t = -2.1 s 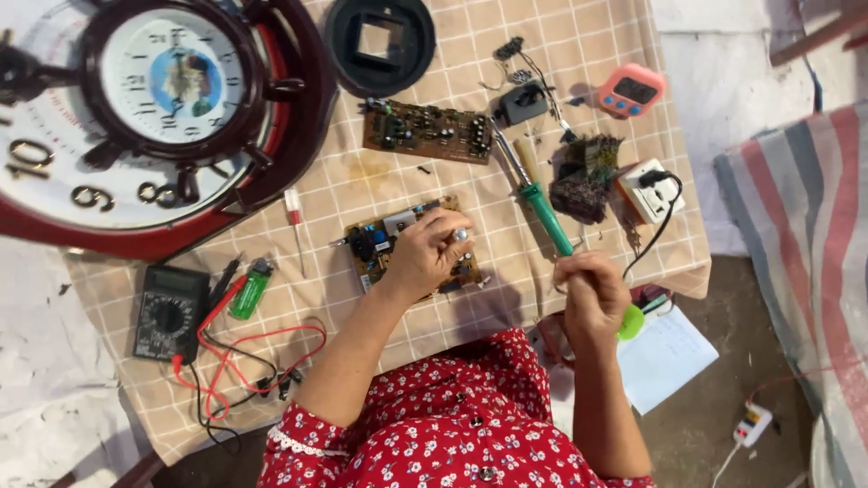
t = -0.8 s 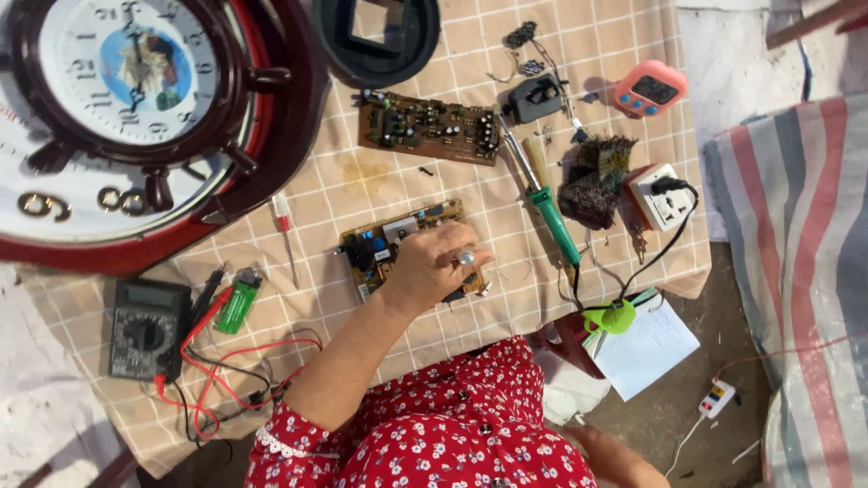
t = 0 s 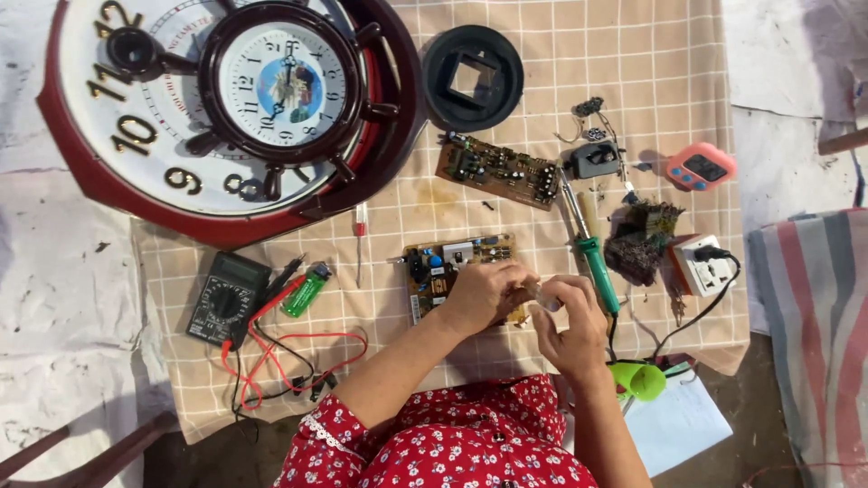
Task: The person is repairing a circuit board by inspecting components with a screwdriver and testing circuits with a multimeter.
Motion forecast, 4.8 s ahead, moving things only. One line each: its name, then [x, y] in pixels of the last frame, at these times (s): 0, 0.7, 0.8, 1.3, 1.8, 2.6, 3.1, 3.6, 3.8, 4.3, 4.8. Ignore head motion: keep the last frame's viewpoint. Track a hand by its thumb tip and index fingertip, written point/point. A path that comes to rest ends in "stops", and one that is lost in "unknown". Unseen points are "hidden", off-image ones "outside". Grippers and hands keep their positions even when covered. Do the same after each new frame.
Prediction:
yellow tester screwdriver with clear handle: [538, 293] [523, 280] [531, 278] [532, 285] [544, 287] [482, 280] [480, 285] [476, 293] [471, 279] [477, 278] [465, 288]
left hand: [533, 291]/[528, 285] [513, 290]/[504, 277] [472, 283]/[472, 271] [421, 277]/[407, 252] [423, 274]/[414, 252] [416, 275]/[407, 251] [443, 290]/[445, 271] [473, 298]/[483, 282] [478, 301]/[490, 285] [486, 313]/[493, 297] [468, 292]/[455, 295]
right hand: [535, 303]/[541, 287] [535, 282]/[528, 277] [541, 283]/[531, 276] [541, 294]/[537, 288] [553, 301]/[552, 296] [490, 297]/[488, 297] [493, 300]/[481, 298] [488, 324]/[483, 320] [485, 321]/[470, 320] [476, 329]/[465, 323] [552, 310]/[544, 298]

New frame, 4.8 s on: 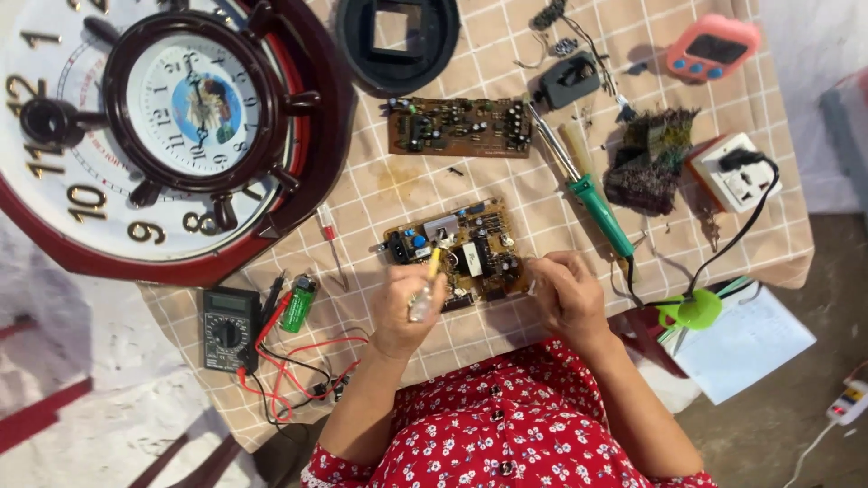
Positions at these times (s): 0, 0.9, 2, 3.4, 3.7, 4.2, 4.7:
yellow tester screwdriver with clear handle: [429, 281] [360, 262] [346, 261] stops
red screwdriver with clear handle: [331, 239] [330, 231] [395, 271] [424, 264] [428, 268] [440, 262] [449, 296]
left hand: [443, 278]/[428, 285] [369, 246]/[351, 250] [413, 262]/[407, 254] [445, 268]/[444, 265] [447, 273]/[449, 269] [470, 284]/[466, 272] [454, 296]/[448, 276]
right hand: [541, 275]/[528, 265] [539, 270]/[523, 270] [537, 271]/[521, 270] [535, 270]/[520, 271] [535, 269]/[520, 271] [454, 315]/[452, 303] [443, 322]/[453, 305]

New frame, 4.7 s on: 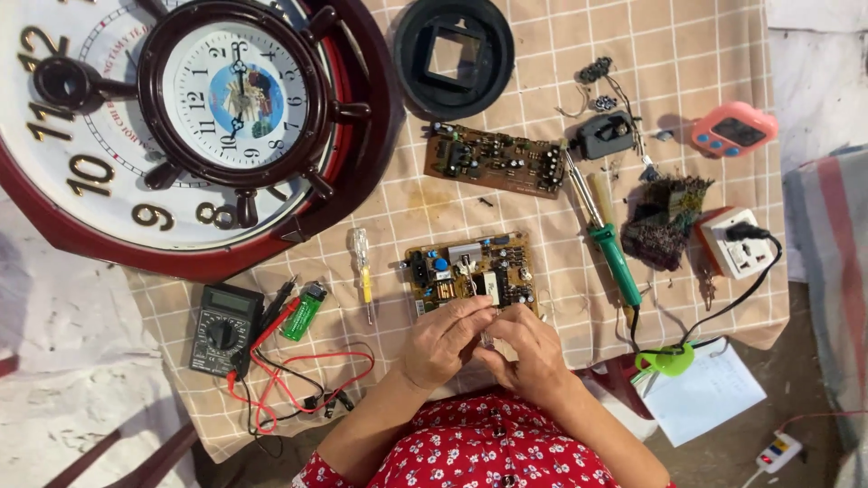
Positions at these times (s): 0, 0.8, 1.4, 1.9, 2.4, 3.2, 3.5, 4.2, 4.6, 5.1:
red screwdriver with clear handle: [481, 325] [475, 291] [470, 318] [480, 300] [478, 301] [474, 312] [472, 311] [476, 326] [442, 296] [442, 295]
left hand: [490, 327]/[489, 307] [459, 266]/[451, 243] [486, 293]/[486, 281] [492, 310]/[492, 294] [482, 319]/[478, 307] [477, 317]/[479, 309] [474, 315]/[479, 307] [484, 330]/[484, 317] [460, 298]/[441, 300] [452, 292]/[459, 290]
right hand: [476, 352]/[486, 335] [488, 317]/[482, 315] [480, 329]/[469, 325] [485, 317]/[484, 314] [487, 326]/[486, 322] [481, 338]/[475, 338] [481, 335]/[467, 335] [476, 340]/[480, 334] [538, 289]/[535, 273] [529, 315]/[518, 310]

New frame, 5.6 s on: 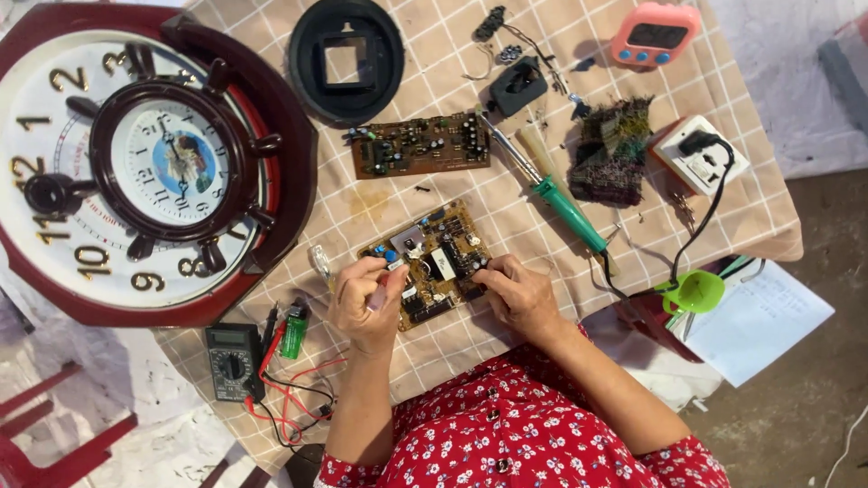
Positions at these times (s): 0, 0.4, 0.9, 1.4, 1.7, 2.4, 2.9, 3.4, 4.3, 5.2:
red screwdriver with clear handle: [387, 278] [377, 272] [387, 248] [373, 230] [370, 224] [368, 233] [331, 300] [322, 296] [305, 289] [344, 299]
squarish yellow-brown power circuit board: [427, 267] [427, 266] [432, 265] [432, 266] [429, 266] [430, 268] [426, 269] [424, 272] [433, 280] [414, 290]
left hand: [402, 263]/[382, 289] [388, 272]/[389, 264] [395, 249]/[400, 255] [403, 240]/[402, 252] [398, 239]/[399, 251] [398, 246]/[401, 248] [333, 303]/[335, 287] [368, 282]/[366, 284] [317, 286]/[324, 275] [352, 297]/[354, 289]
right hand: [492, 280]/[478, 281] [492, 280]/[479, 280] [491, 281]/[479, 282] [493, 280]/[478, 284] [492, 280]/[478, 283] [493, 280]/[477, 281] [497, 270]/[480, 268] [476, 270]/[459, 249] [497, 275]/[480, 279] [455, 284]/[433, 290]

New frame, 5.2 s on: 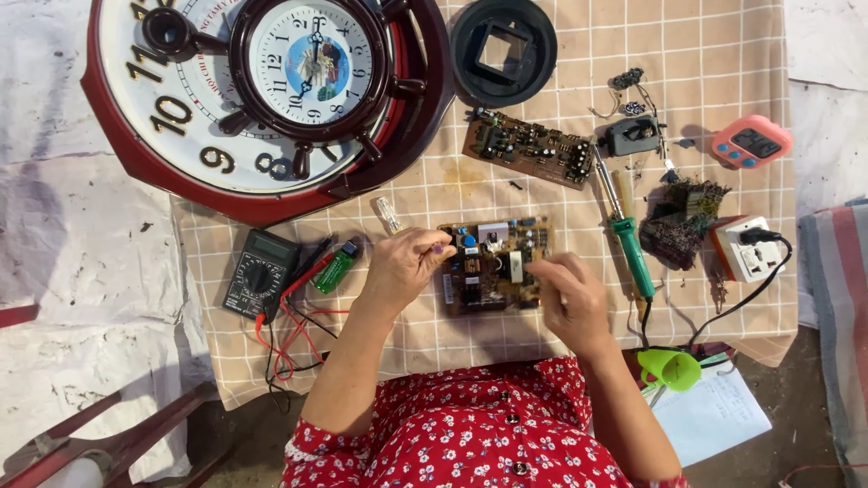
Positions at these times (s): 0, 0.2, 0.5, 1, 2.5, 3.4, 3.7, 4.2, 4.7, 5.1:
red screwdriver with clear handle: [437, 248] [444, 247] [443, 245] [442, 241] [447, 232] [448, 225] [452, 226] [461, 221] [451, 222] [444, 227]
squarish yellow-brown power circuit board: [496, 266] [510, 253] [503, 252] [503, 258] [508, 269] stops
left hand: [447, 248]/[448, 242] [456, 252]/[451, 245] [459, 258]/[447, 254] [447, 248]/[455, 238] [467, 231]/[455, 229] [450, 222]/[450, 207] [457, 225]/[452, 220] [458, 223]/[458, 220] [453, 226]/[456, 214] [460, 230]/[448, 223]
right hand: [543, 271]/[525, 269] [483, 260]/[466, 248] [449, 250]/[437, 243] [534, 239]/[528, 201] [542, 260]/[548, 230] stops

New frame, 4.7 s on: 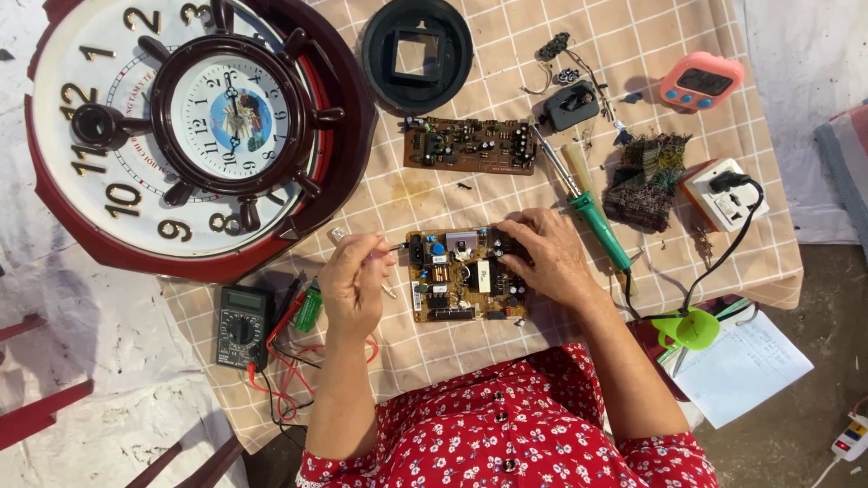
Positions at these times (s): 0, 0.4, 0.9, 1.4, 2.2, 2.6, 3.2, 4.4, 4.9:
red screwdriver with clear handle: [380, 252] [375, 259] [376, 262] [381, 261] [365, 259] [363, 262] hidden [325, 252] [362, 234]
long brown circuit board: [469, 145] [469, 145] [469, 145] [469, 145] [469, 145] [469, 145] [469, 147] [486, 209] [481, 213]
left hand: [382, 256]/[385, 242] [390, 258]/[379, 253] [390, 261]/[371, 260] [387, 267]/[369, 265] [357, 255]/[357, 244] [355, 257]/[360, 247] [420, 163]/[402, 145] [293, 257]/[276, 208] [345, 237]/[322, 199]
right hand: [501, 257]/[499, 226] [501, 257]/[499, 227] [500, 257]/[499, 227] [499, 256]/[500, 225] [501, 256]/[501, 225] [508, 260]/[504, 231] [524, 193]/[531, 154] [540, 205]/[537, 181] [536, 206]/[532, 180]

